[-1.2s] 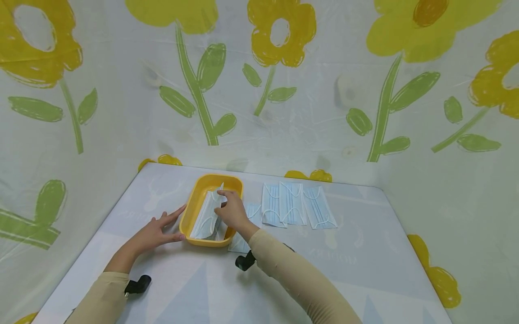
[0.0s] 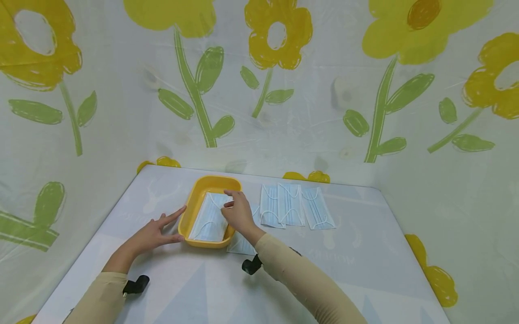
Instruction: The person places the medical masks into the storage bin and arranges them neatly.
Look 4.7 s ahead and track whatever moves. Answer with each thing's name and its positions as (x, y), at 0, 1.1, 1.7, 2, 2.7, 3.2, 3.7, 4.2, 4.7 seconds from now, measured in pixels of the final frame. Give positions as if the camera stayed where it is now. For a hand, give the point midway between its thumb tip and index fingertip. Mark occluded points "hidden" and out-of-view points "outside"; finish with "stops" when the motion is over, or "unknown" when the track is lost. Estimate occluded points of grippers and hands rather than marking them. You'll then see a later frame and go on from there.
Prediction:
right hand: (221, 200) (238, 202) (245, 204) (251, 206) (263, 207) (270, 207) (276, 206) (284, 205) (293, 202)

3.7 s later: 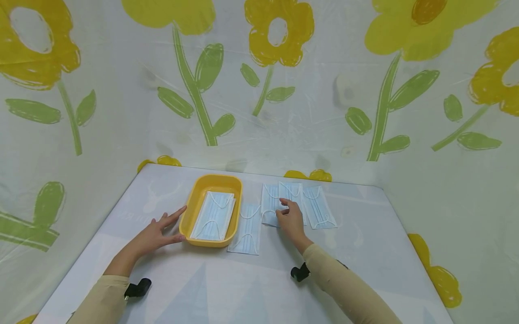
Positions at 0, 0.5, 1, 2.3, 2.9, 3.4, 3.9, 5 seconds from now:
right hand: (277, 206) (285, 204) (294, 201) (299, 197) (296, 199) (295, 200) (297, 199) (300, 197)

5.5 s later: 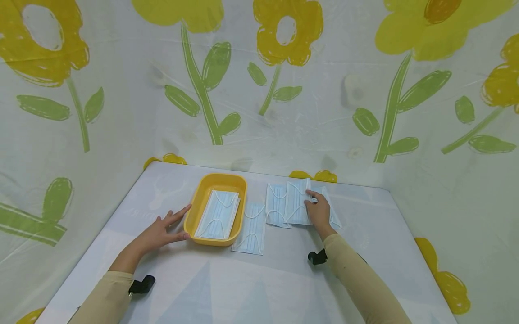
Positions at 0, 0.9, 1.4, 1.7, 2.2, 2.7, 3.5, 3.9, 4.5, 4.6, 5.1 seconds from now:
light blue medical mask: (298, 202) (297, 202) (294, 203) (292, 204) (288, 205) (284, 205) (278, 206) (274, 206) (267, 205) (266, 205) (258, 204)
right hand: (306, 197) (305, 197) (302, 198) (299, 198) (295, 199) (291, 199) (284, 199) (281, 199) (273, 198) (272, 197) (265, 196)

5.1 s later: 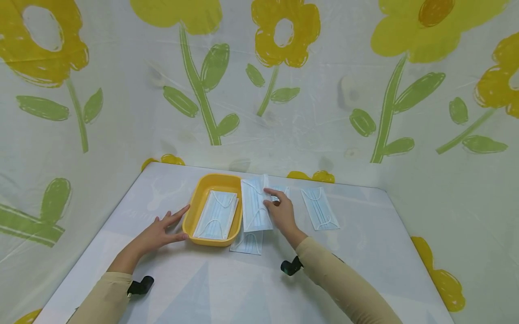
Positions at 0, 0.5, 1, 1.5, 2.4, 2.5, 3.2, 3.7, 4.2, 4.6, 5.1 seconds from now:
light blue medical mask: (256, 204) (247, 204) (237, 204) (230, 204) (216, 207) (215, 208) (213, 211) (219, 215) stops
right hand: (263, 196) (254, 196) (243, 196) (233, 196) (218, 198) (216, 199) (219, 200) (227, 200) (230, 201) (233, 201) (240, 201)

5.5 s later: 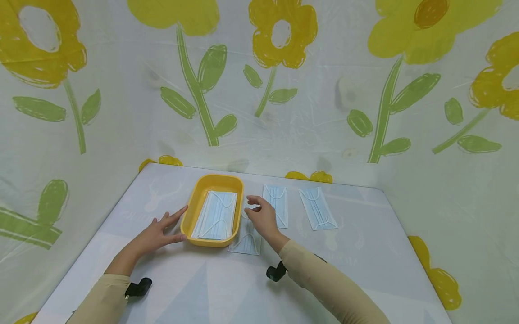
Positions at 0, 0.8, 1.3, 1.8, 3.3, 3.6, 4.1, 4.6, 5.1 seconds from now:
right hand: (244, 204) (251, 206) (257, 208) (263, 207) (281, 203) stops

